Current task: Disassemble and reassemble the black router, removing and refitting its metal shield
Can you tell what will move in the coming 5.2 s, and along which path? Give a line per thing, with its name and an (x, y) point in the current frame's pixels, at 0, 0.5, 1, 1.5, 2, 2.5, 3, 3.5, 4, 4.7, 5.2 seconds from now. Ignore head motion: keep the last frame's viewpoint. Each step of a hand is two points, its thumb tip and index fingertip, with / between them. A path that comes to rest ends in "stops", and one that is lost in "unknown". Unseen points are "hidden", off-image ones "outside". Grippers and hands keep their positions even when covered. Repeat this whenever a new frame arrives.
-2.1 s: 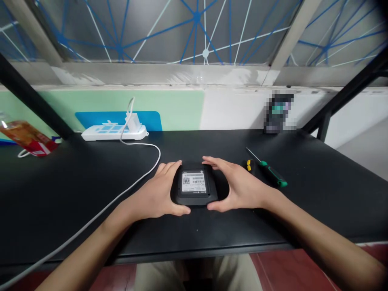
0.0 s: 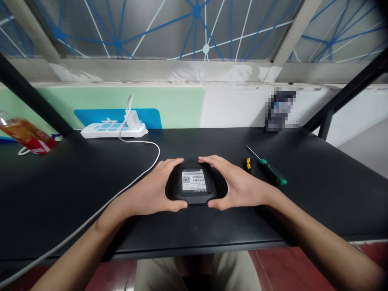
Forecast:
left hand: (185, 204)/(187, 162) (185, 206)/(185, 164) (185, 209)/(183, 161) (185, 209)/(184, 162) (185, 210)/(187, 165) (187, 210)/(185, 162) (187, 212)/(186, 164) (188, 211)/(188, 164) (188, 213)/(188, 165) (191, 209)/(189, 163) (191, 209)/(188, 167)
right hand: (210, 207)/(198, 160) (208, 209)/(199, 155) (208, 207)/(199, 156) (207, 211)/(199, 161) (209, 211)/(200, 160) (201, 170)/(205, 166) (194, 155)/(203, 169) (210, 209)/(198, 162) (209, 209)/(198, 159) (206, 211)/(200, 164) (207, 214)/(198, 163)

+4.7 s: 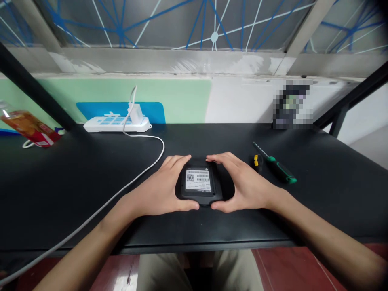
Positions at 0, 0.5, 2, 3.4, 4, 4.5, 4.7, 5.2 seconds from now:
black router cover with white label and metal shield: (199, 183) (198, 182) (213, 160) (208, 146) (212, 146) (210, 147) (209, 149) (207, 150)
left hand: (196, 205)/(195, 158) (197, 206)/(194, 162) (149, 206)/(154, 159) (214, 169)/(215, 124) (217, 169)/(216, 117) (214, 169)/(208, 107) (209, 169)/(203, 111) (198, 167)/(194, 122)
right hand: (212, 208)/(206, 160) (213, 211)/(205, 159) (220, 182)/(222, 137) (216, 185)/(229, 121) (206, 183)/(214, 119) (207, 180)/(217, 120) (211, 179)/(217, 122) (213, 171)/(221, 119)

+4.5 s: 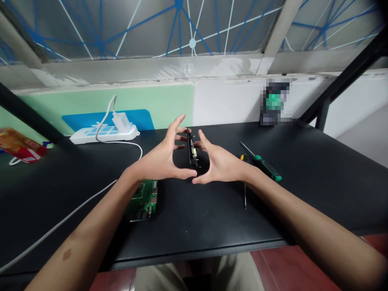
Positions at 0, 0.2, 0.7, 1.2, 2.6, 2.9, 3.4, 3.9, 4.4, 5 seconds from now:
black router cover with white label and metal shield: (192, 152) (192, 153) (191, 154) (192, 153) (196, 148) stops
left hand: (195, 174)/(185, 113) (191, 175)/(182, 116) (183, 173)/(177, 127) (181, 170)/(177, 130) (180, 159)/(181, 152) (180, 162)/(183, 135) (177, 162)/(181, 129) (173, 161)/(181, 144) (170, 158)/(176, 140) (174, 159)/(177, 133)
right hand: (193, 185)/(199, 124) (197, 183)/(200, 126) (199, 175)/(204, 122) (199, 172)/(204, 124) (198, 164)/(210, 124) stops

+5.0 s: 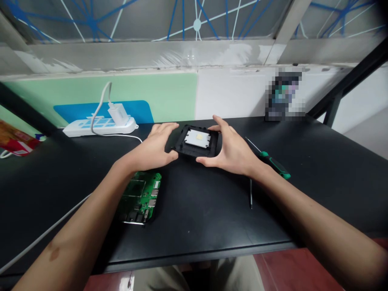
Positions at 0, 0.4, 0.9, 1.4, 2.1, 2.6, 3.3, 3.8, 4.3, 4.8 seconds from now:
black router cover with white label and metal shield: (198, 141) (196, 154) (198, 174) (196, 181) (197, 181) stops
yellow and black screwdriver: (251, 186) (251, 186) (251, 186) (251, 186) (251, 186) (250, 172) (249, 135) hidden hidden hidden
left hand: (175, 154)/(179, 126) (188, 178)/(187, 131) (190, 203)/(194, 153) (193, 216)/(193, 164) (186, 210)/(190, 167) (186, 211)/(192, 163) (188, 213)/(191, 164) (193, 215)/(195, 164) stops
right hand: (200, 160)/(214, 116) (203, 177)/(207, 121) (209, 200)/(198, 138) (208, 211)/(194, 148) (234, 151)/(252, 150) (239, 156)/(252, 151) (263, 121)/(255, 109) (239, 118)/(251, 98) (215, 136)/(228, 103) (216, 136)/(224, 106)

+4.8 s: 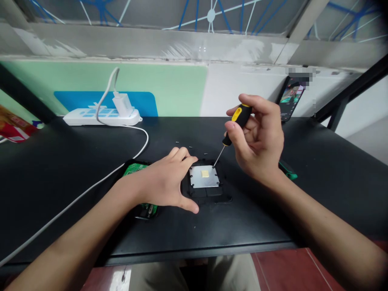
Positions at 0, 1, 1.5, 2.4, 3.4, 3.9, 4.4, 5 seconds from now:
right hand: (230, 130)/(243, 98) (234, 124)/(234, 107) (249, 123)/(236, 111) (253, 120)/(238, 108) (250, 125)/(239, 111) (236, 124)/(240, 104) (229, 130)/(236, 113) (243, 121)/(247, 107)

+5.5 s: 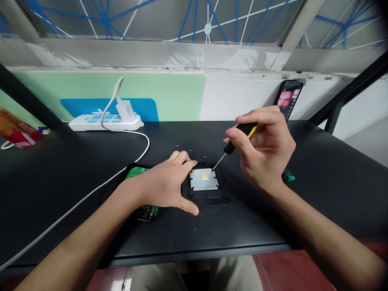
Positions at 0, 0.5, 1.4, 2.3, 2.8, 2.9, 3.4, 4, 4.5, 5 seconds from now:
yellow and black screwdriver: (239, 137) (239, 135) (239, 135) (244, 135) (238, 131) (240, 131) (237, 129) (249, 123) stops
small black screw: (213, 169) (213, 169) (213, 169) (212, 169) (212, 169) (212, 169) (212, 169) (212, 153) stops
right hand: (226, 132)/(235, 122) (229, 134)/(238, 117) (223, 137)/(239, 115) (263, 123)/(245, 111) (249, 122)/(243, 105) (254, 124)/(244, 104) (238, 126)/(246, 101) (254, 114)/(259, 100) (249, 116)/(256, 107) (250, 117)/(257, 107)

